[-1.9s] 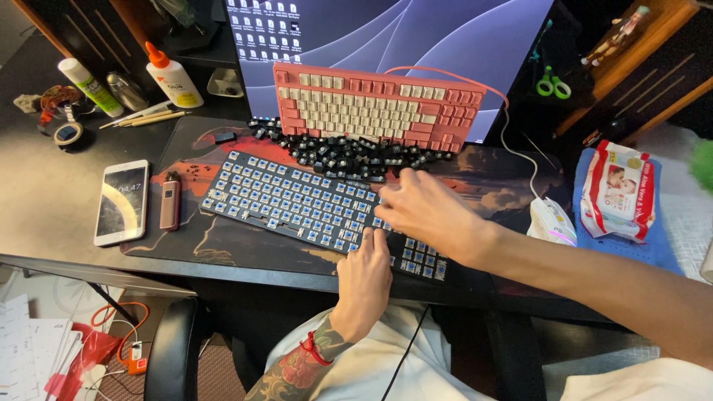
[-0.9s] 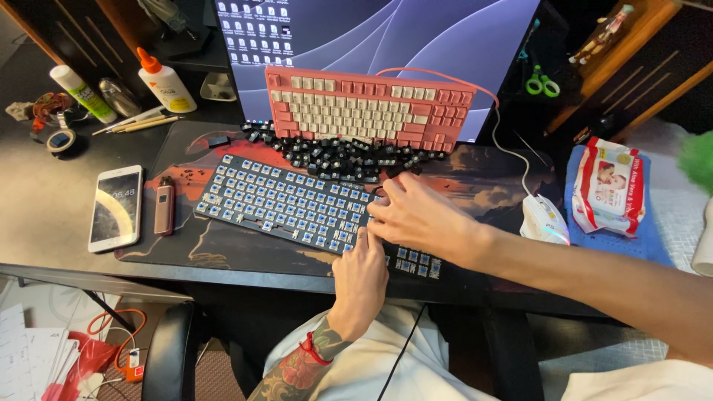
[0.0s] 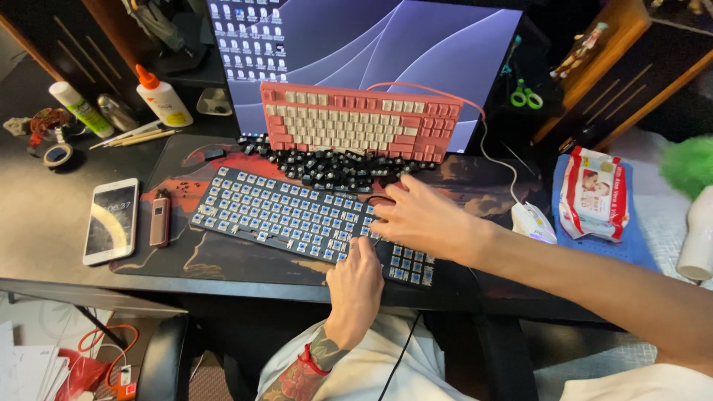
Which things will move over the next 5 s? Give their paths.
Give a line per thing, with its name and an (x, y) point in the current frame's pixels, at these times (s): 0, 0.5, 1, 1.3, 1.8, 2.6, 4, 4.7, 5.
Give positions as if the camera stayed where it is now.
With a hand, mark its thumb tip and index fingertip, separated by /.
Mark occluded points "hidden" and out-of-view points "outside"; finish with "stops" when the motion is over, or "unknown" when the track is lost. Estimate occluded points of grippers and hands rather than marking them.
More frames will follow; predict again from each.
right hand: (409, 228)/(389, 229) (405, 228)/(391, 227) (395, 223)/(386, 223) (381, 233)/(398, 214) (401, 224)/(393, 226) (398, 211)/(373, 210) (381, 226)/(412, 217) (401, 224)/(384, 229) (398, 216)/(393, 213)

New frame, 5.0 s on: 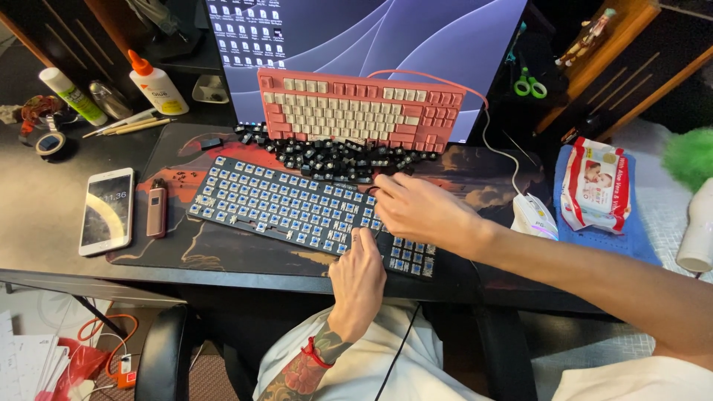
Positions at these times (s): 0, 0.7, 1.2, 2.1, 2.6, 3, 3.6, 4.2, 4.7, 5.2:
black-handled screwdriver: hidden (402, 204) (407, 204) (422, 211) (434, 207) (412, 200) (408, 203) (403, 198) (399, 199) (396, 208)
left hand: (361, 253)/(368, 252) (361, 253)/(366, 251) (362, 255)/(368, 246) (363, 245)/(368, 253) (361, 245)/(367, 253) (363, 243)/(368, 252) (372, 240)/(367, 249) stops
right hand: (400, 206)/(395, 203) (406, 207)/(416, 199) (410, 204)/(425, 197) (422, 213)/(423, 205) (426, 216)/(428, 206) (399, 204)/(405, 203) (394, 206)/(400, 207) (385, 197)/(404, 207) (385, 198)/(403, 210) (389, 219)/(389, 215)

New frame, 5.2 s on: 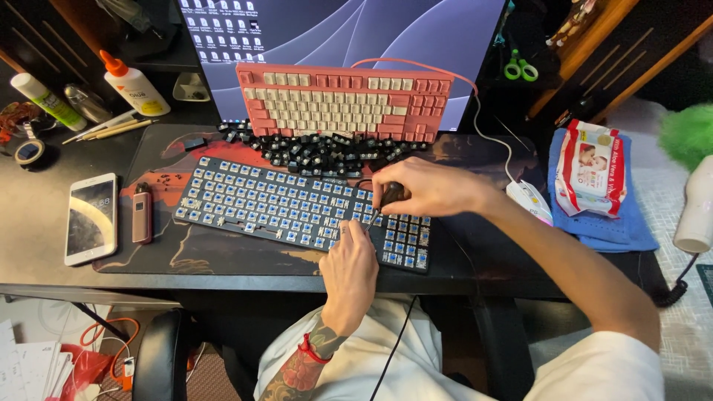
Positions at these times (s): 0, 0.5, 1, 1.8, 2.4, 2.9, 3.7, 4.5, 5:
black-handled screwdriver: (384, 200) (380, 188) (385, 186) (386, 188) (384, 196) (375, 210) hidden hidden (372, 202)
right hand: (378, 212)/(378, 208) (368, 191)/(370, 193) (379, 189)/(381, 195) (381, 193)/(383, 198) (375, 197)/(380, 203) (370, 198)/(399, 197) (398, 206)/(380, 202) (379, 208)/(381, 202) (370, 210)/(377, 202)

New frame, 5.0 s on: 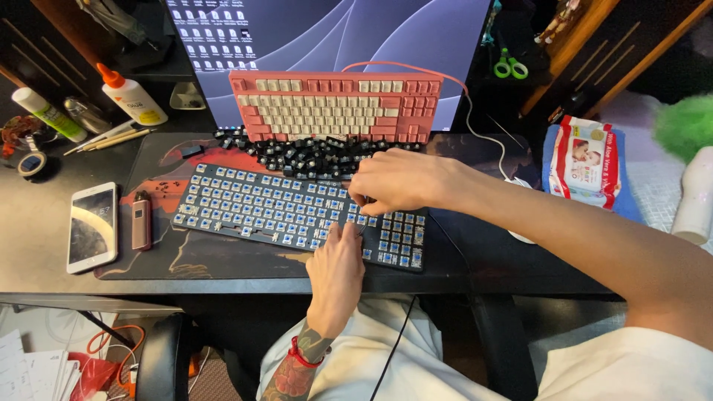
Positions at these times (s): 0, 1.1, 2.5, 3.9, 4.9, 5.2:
black-handled screwdriver: (363, 204) (366, 214) (368, 215) (374, 205) (385, 209) (384, 209)
right hand: (361, 212)/(368, 204) (376, 203)/(384, 195) (387, 201)/(388, 200) (426, 203)/(390, 193) (417, 212)/(392, 199) (403, 211)/(393, 200)

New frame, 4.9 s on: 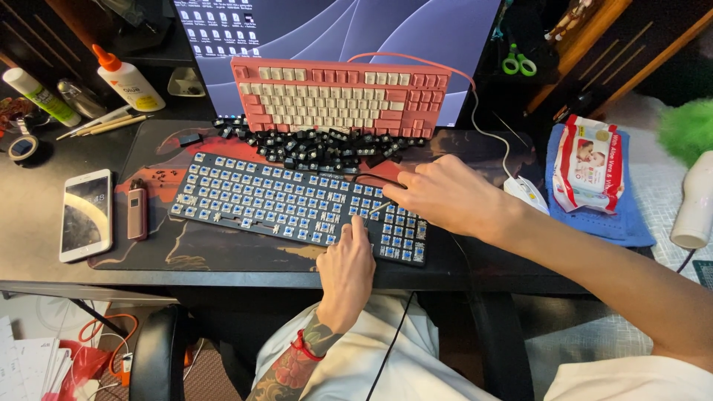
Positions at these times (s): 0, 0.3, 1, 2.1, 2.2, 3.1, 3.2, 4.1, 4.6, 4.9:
black-handled screwdriver: (391, 202) (391, 202) hidden hidden (371, 211) (375, 207) (376, 206) hidden hidden hidden
right hand: (423, 206)/(399, 191) (410, 204)/(400, 193) (392, 202)/(379, 201) (391, 193)/(372, 195) (403, 189)/(375, 188) (421, 202)/(387, 192) (417, 201)/(388, 194) (382, 193)/(380, 191) (369, 200)/(368, 205) (391, 192)/(371, 188)

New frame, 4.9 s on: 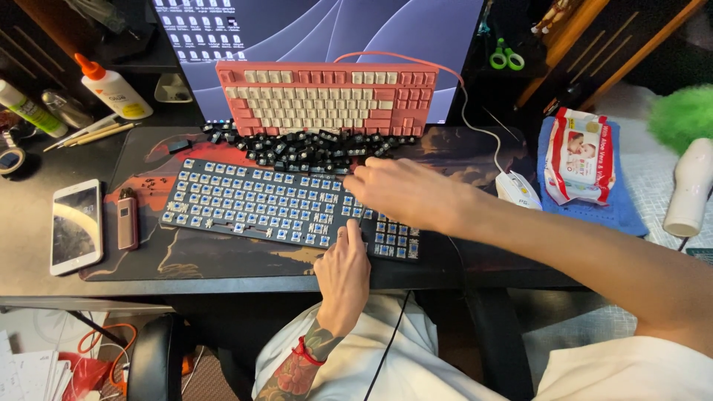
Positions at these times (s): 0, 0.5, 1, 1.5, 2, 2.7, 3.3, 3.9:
black-handled screwdriver: hidden hidden hidden (370, 199) (377, 169) (379, 185) (379, 191) (389, 208)
left hand: (358, 242)/(355, 240) (357, 236)/(355, 240) (358, 235)/(356, 242) (360, 231)/(357, 242) (358, 231)/(354, 240) (357, 241)/(352, 251) (347, 259)/(353, 248) (349, 262)/(354, 249)
right hand: (381, 191)/(361, 188) (360, 200)/(354, 186) (355, 203)/(364, 190) (372, 201)/(371, 196) (387, 171)/(378, 163) (388, 189)/(379, 182) (387, 195)/(376, 190) (395, 214)/(389, 208)

